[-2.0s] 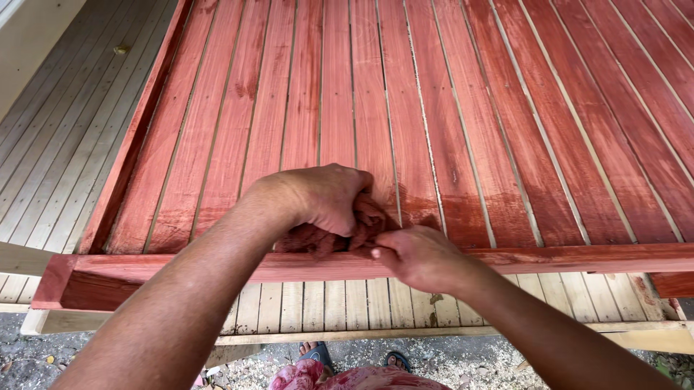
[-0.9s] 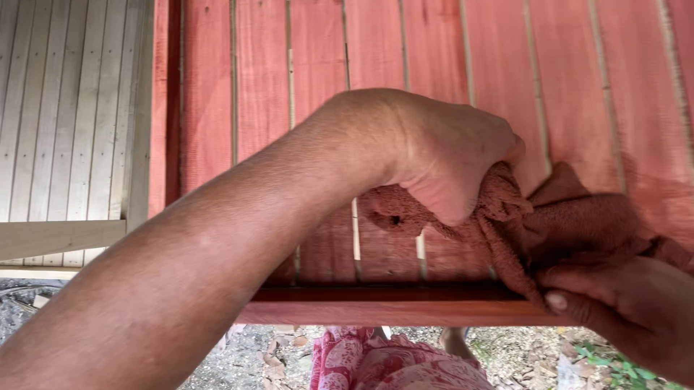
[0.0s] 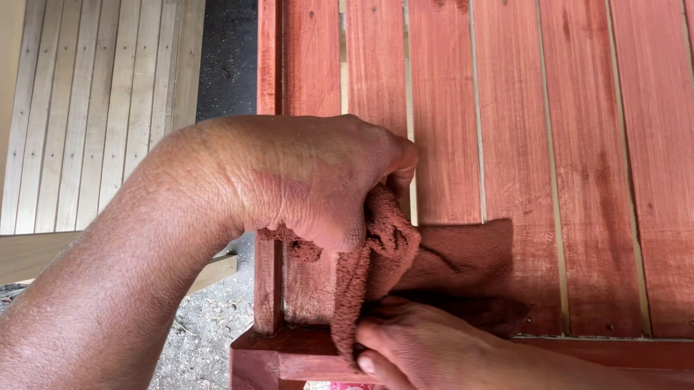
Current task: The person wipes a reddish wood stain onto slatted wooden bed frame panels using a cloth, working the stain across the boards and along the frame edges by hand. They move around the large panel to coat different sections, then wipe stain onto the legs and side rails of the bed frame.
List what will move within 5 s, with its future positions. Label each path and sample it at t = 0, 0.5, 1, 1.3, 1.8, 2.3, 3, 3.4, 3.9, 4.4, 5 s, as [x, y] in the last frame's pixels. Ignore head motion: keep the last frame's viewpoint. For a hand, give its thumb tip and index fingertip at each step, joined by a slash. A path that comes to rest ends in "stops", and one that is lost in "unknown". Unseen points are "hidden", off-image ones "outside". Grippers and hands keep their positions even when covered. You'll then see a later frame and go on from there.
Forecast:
red-stained cloth rag: [396, 255] [351, 259] [345, 267] [375, 272] [607, 293] outside outside outside outside outside outside
left hand: [351, 254]/[393, 202] [302, 253]/[334, 219] [274, 285]/[312, 236] [333, 295]/[356, 248] [631, 356]/[636, 291] outside outside outside outside outside outside
right hand: [366, 364]/[350, 345] [292, 355]/[290, 334] [283, 355]/[290, 341] [326, 357]/[332, 339] [578, 349]/[566, 328] outside outside outside outside outside outside

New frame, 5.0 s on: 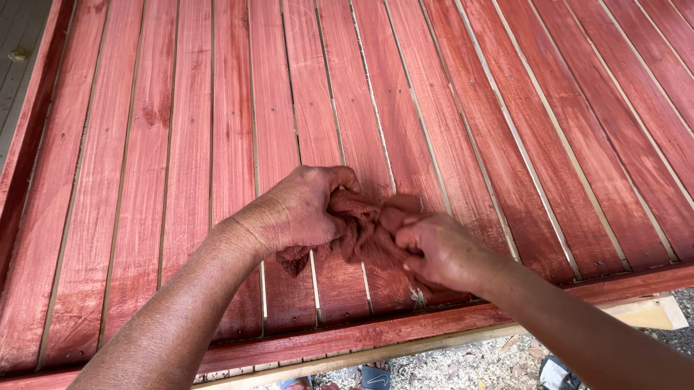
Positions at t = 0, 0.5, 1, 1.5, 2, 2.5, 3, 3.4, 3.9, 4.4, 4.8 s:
red-stained cloth rag: [367, 231] [363, 261] [340, 237] [350, 262] [388, 244] [493, 284] [556, 261] [418, 281] [156, 315] [3, 333] outside
left hand: [337, 228]/[353, 205] [330, 257]/[365, 229] [312, 230]/[322, 216] [317, 252]/[341, 223] [340, 245]/[371, 215] [481, 331]/[533, 321] [573, 345]/[585, 333] [410, 353]/[426, 338] [131, 360]/[144, 345] outside outside
right hand: [406, 266]/[408, 258] [425, 293]/[429, 283] [431, 284]/[422, 263] [429, 303]/[429, 294] [463, 282]/[453, 270] [544, 317]/[541, 298] [613, 305]/[613, 294] [472, 321]/[464, 314] [220, 334]/[194, 329] [77, 343]/[79, 327] [120, 380]/[120, 344]

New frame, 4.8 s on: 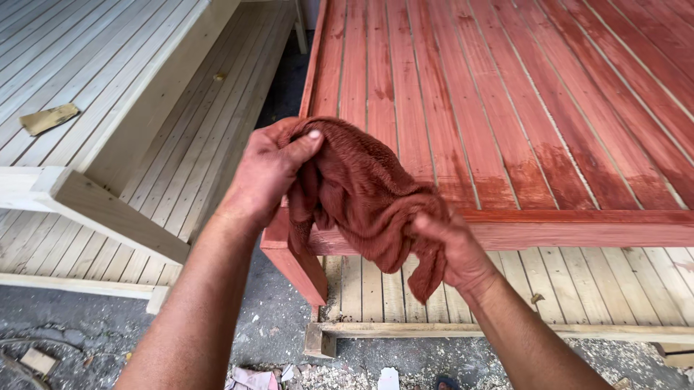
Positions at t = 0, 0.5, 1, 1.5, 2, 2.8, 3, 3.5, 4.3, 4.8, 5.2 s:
red-stained cloth rag: [363, 193] [443, 218] [462, 228] [448, 250] [483, 266] [589, 298] [618, 292] [585, 260] outside outside outside
left hand: [314, 139]/[323, 144] [391, 202]/[385, 168] [430, 247]/[426, 234] [423, 224]/[453, 225] [460, 224]/[486, 231] [589, 308]/[612, 285] [576, 266]/[590, 249] [519, 234]/[546, 221] [688, 209]/outside outside outside
right hand: [423, 213]/[406, 204] [530, 171]/[476, 165] [536, 173]/[479, 165] [505, 248]/[493, 245] [540, 254]/[506, 250] [588, 295]/[598, 261] [625, 290]/[658, 271] [567, 251]/[609, 265] outside outside outside

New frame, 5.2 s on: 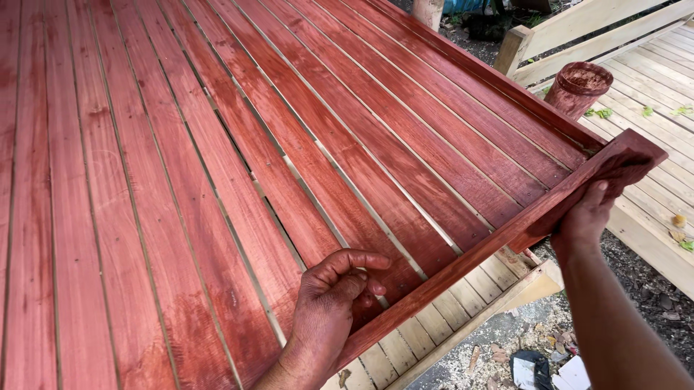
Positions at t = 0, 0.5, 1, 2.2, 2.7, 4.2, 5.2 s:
red-stained cloth rag: [602, 184] [455, 291] outside [500, 250] [543, 222] [631, 215] [520, 253]
left hand: [363, 277]/[381, 263] [313, 336]/[334, 325] outside [394, 268]/[417, 258] [426, 248]/[444, 244] [450, 222]/[472, 221] [458, 236]/[484, 231]
right hand: [608, 178]/[611, 166] [462, 287]/[481, 276] outside/[312, 379] [507, 240]/[508, 228] [550, 209]/[564, 197] [644, 199]/[643, 192] [536, 237]/[532, 230]

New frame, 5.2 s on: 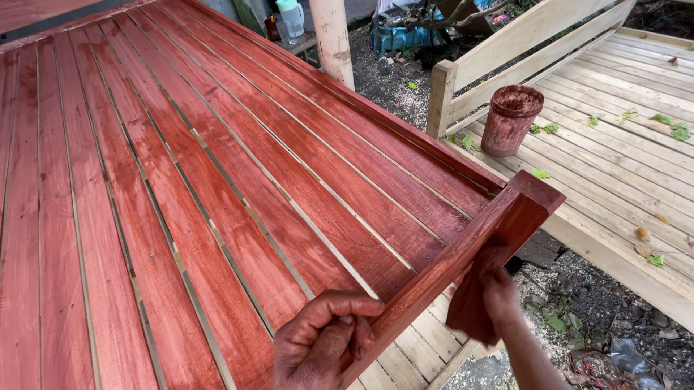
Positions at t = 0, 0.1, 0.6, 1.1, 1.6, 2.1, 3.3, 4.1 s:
red-stained cloth rag: [475, 295] [468, 313] [494, 280] [545, 223] [492, 244] [493, 275] [487, 258] [470, 283]
left hand: [345, 319]/[370, 311] [339, 318]/[364, 307] [432, 380]/[421, 308] [434, 371]/[433, 316] [422, 366]/[427, 327] [387, 342]/[391, 304] [373, 346]/[378, 314] [386, 311]/[395, 288]
right hand: [487, 276]/[485, 267] [477, 291]/[472, 285] [496, 242]/[482, 243] [570, 200]/[556, 189] [507, 238]/[518, 207] [515, 265]/[522, 234] [488, 242]/[501, 226] [488, 255]/[482, 241]

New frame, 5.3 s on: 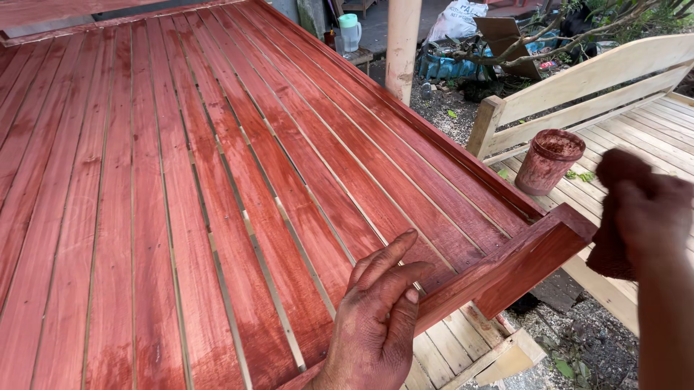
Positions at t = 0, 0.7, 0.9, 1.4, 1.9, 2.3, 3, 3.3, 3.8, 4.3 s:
red-stained cloth rag: [616, 211] [416, 301] [295, 375] outside outside outside outside outside outside outside
left hand: [415, 286]/[429, 268] [191, 370]/[212, 339] outside outside outside outside unknown
right hand: [621, 186]/[633, 183] [414, 289]/[426, 277] [291, 368]/[297, 342] outside outside outside outside outside outside outside

